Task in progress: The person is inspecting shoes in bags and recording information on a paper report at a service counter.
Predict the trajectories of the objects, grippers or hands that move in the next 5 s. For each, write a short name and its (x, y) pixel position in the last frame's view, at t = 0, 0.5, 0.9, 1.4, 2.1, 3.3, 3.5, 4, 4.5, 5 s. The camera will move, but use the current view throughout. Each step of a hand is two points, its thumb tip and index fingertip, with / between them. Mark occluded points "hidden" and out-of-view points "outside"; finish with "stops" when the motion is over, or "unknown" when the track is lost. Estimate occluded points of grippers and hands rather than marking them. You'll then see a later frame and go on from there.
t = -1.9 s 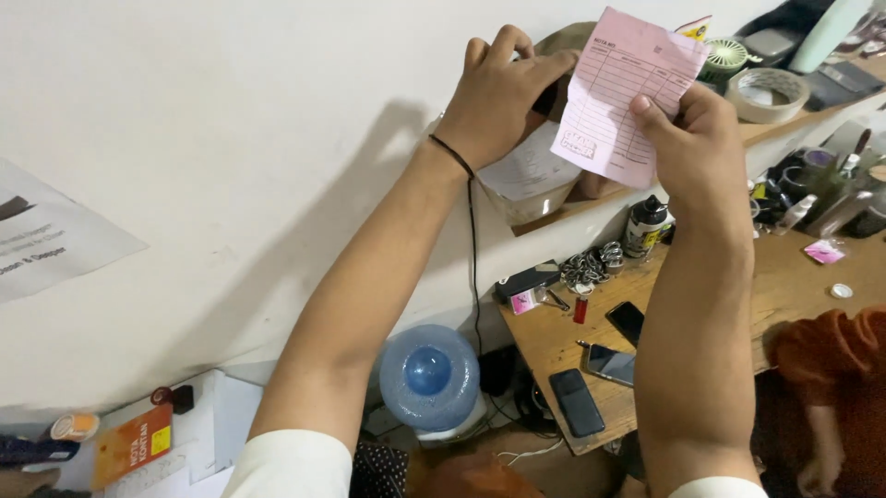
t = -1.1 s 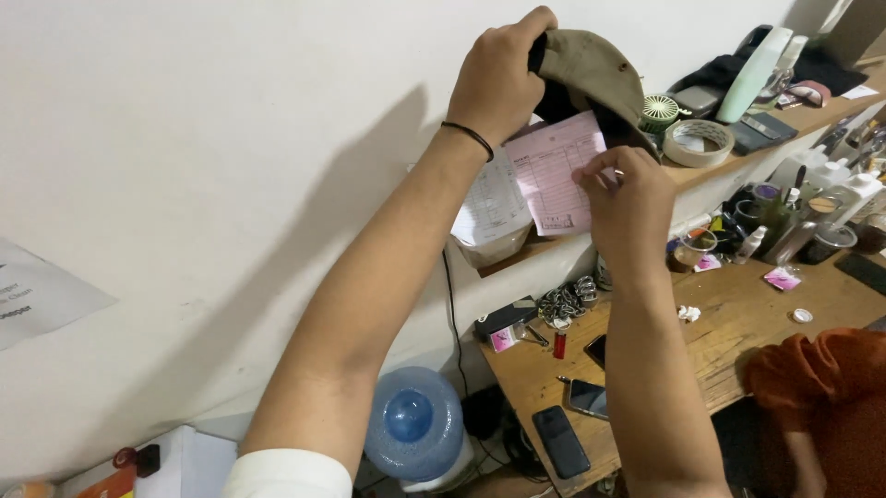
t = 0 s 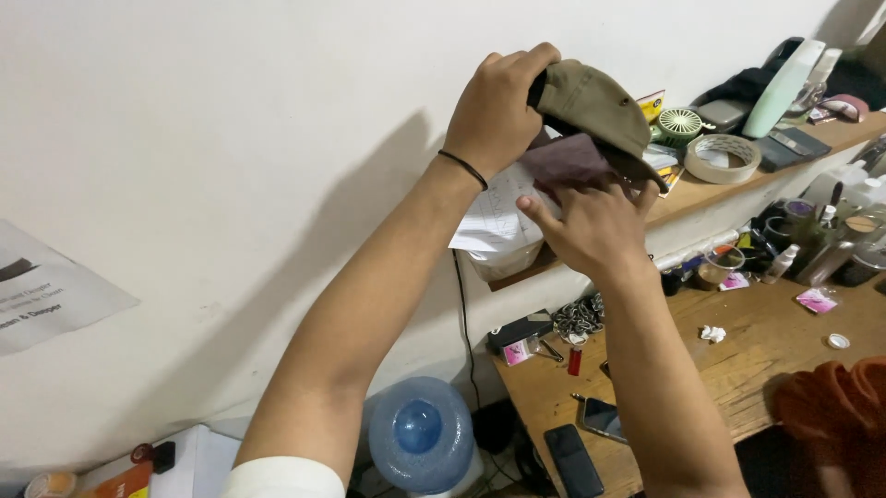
pink receipt: (565, 165) (555, 203) hidden hidden hidden hidden hidden hidden hidden hidden
olive green cap: (595, 113) (572, 152) (557, 161) hidden hidden hidden hidden hidden hidden hidden
left hand: (511, 99)/(555, 76) (492, 167)/(531, 137) (480, 204)/(499, 182) (299, 462)/(307, 452) outside outside outside outside outside outside
right hand: (521, 193)/(551, 218) (526, 214)/(554, 198) (561, 219)/(562, 193) outside outside outside outside outside outside outside

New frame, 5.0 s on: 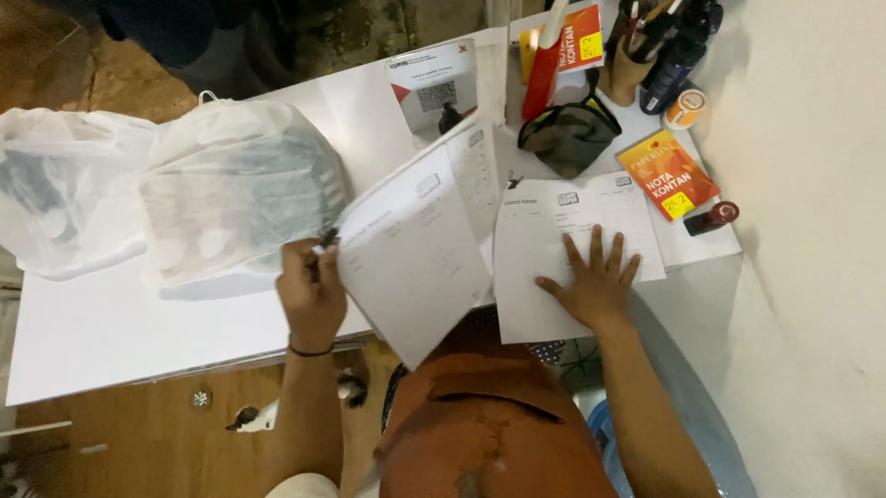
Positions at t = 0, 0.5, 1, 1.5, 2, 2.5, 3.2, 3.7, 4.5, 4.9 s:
binder-clipped stack of report sheets with check marks: (418, 246) (499, 272) (549, 281) (544, 261) (511, 256) (508, 259) (491, 254) (500, 249) (499, 255) (494, 244)
small black bottle with white label: (451, 119) (451, 119) (451, 119) (451, 119) (451, 119) (451, 119) (457, 129) (614, 95) (579, 61) (575, 84)
left hand: (329, 247)/(321, 252) (398, 204)/(387, 200) (486, 219)/(478, 206) (509, 324)/(531, 293) (399, 292)/(356, 261) (395, 302)/(350, 286) (381, 291)/(344, 278) (389, 290)/(344, 278) (383, 291)/(340, 282) (382, 285)/(334, 275)
right hand: (537, 276)/(567, 237) (609, 267)/(618, 259) (578, 333)/(593, 325) (561, 279)/(575, 268) (576, 285)/(645, 282) (621, 288)/(657, 269) (444, 147)/(473, 126) (583, 111)/(642, 87) (576, 86)/(601, 49) (590, 232)/(613, 221)

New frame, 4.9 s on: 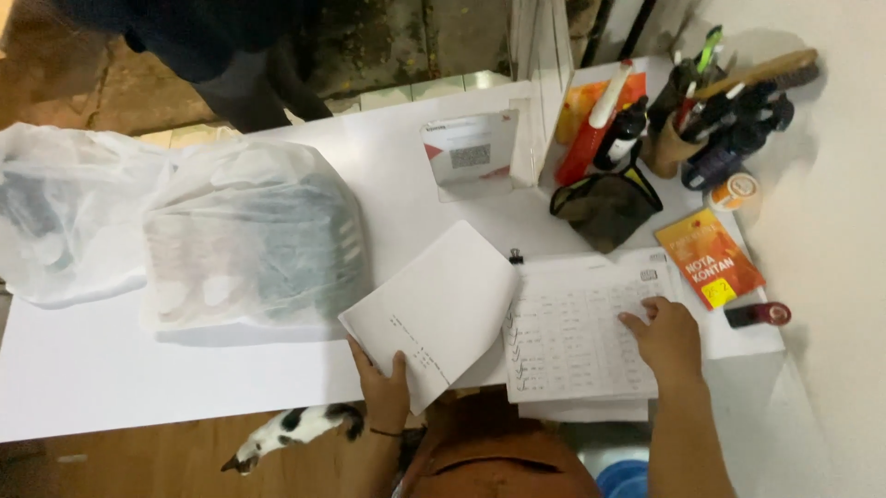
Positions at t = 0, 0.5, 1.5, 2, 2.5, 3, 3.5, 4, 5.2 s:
binder-clipped stack of report sheets with check marks: (523, 325) (530, 325) (535, 321) (561, 327) (547, 319) (551, 327) (546, 330) (564, 327) (564, 306)
left hand: (397, 352)/(346, 335) (409, 349)/(365, 316) (593, 389)/(592, 337) (544, 321)/(538, 300) (455, 267)/(452, 240) (462, 258)/(450, 229) (454, 265)/(470, 251) (565, 335)/(562, 299) (549, 308)/(549, 299)
right hand: (623, 313)/(646, 302) (656, 373)/(687, 370) (614, 338)/(632, 333) (650, 345)/(668, 348) (664, 369)/(686, 367) (639, 356)/(666, 341) (587, 359)/(591, 354) (593, 365)/(600, 317) (547, 332)/(620, 304)

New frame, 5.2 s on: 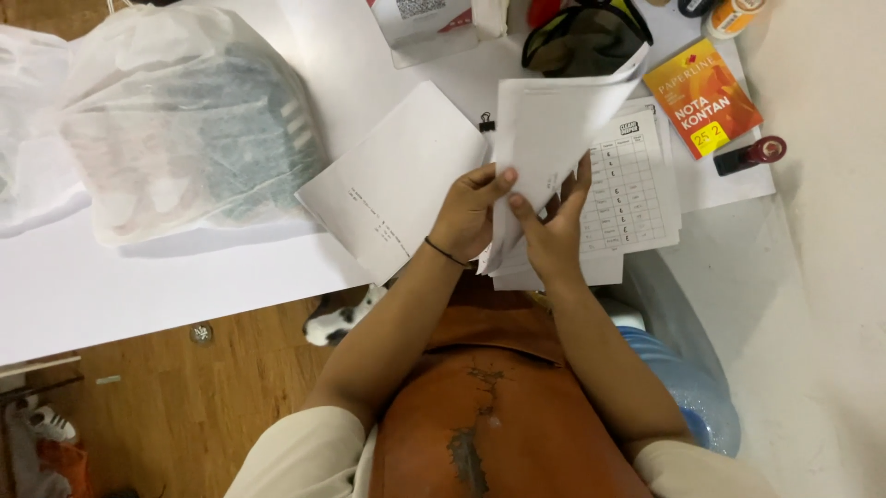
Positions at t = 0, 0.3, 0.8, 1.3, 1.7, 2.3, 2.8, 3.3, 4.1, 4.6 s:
binder-clipped stack of report sheets with check marks: (533, 163) (545, 167) (552, 166) (549, 167) (537, 168) (518, 182) (512, 185) (511, 181) (508, 180) (502, 188)
left hand: (517, 168)/(519, 160) (538, 179)/(541, 172) (554, 186)/(551, 170) (548, 211)/(536, 157) (504, 195)/(521, 161) (432, 156)/(420, 137) (420, 138)/(416, 109) (439, 169)/(459, 144) (463, 179)/(475, 141) (425, 166)/(445, 144)
right hand: (513, 191)/(594, 153) (544, 193)/(576, 164) (547, 211)/(562, 187) (537, 219)/(542, 194) (542, 220)/(540, 202) (595, 229)/(670, 211) (602, 217)/(688, 200) (599, 213)/(656, 178) (586, 207)/(626, 164) (576, 231)/(638, 193)

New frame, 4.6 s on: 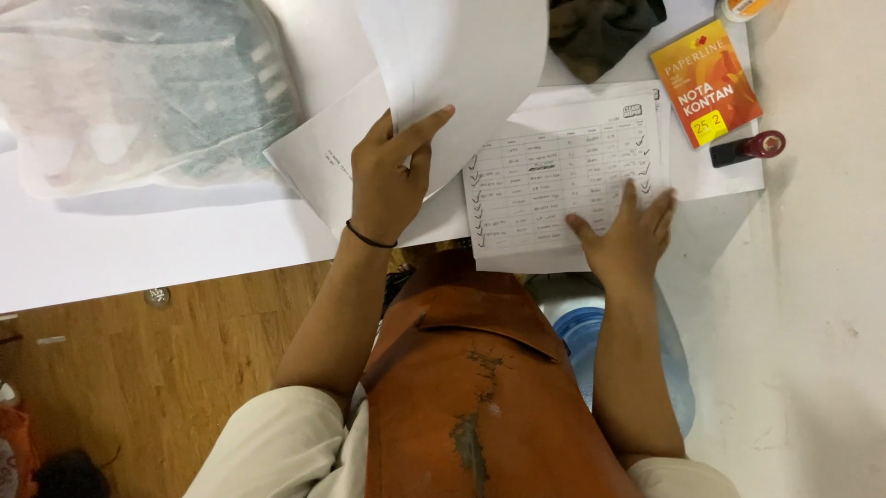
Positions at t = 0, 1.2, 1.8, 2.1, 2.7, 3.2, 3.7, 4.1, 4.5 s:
binder-clipped stack of report sheets with check marks: (498, 166) (517, 137) (501, 142) (495, 149) (496, 160) (489, 164) (492, 148) (482, 149) (485, 135)
ballpoint pen: hidden hidden hidden hidden hidden outside (696, 169) (648, 178) (634, 160)
left hand: (418, 136)/(444, 113) (494, 164)/(506, 147) (480, 146)/(479, 144) (419, 159)/(418, 162) (378, 173)/(387, 191) (375, 167)/(386, 179) (360, 137)/(366, 156) (343, 127)/(351, 129) (462, 173)/(438, 127)
right hand: (569, 216)/(633, 181) (571, 139)/(685, 100) (669, 140)/(663, 99) (649, 137)/(638, 137) outside outside (700, 148)/(755, 134) (665, 164)/(667, 164) (605, 171)/(624, 148)

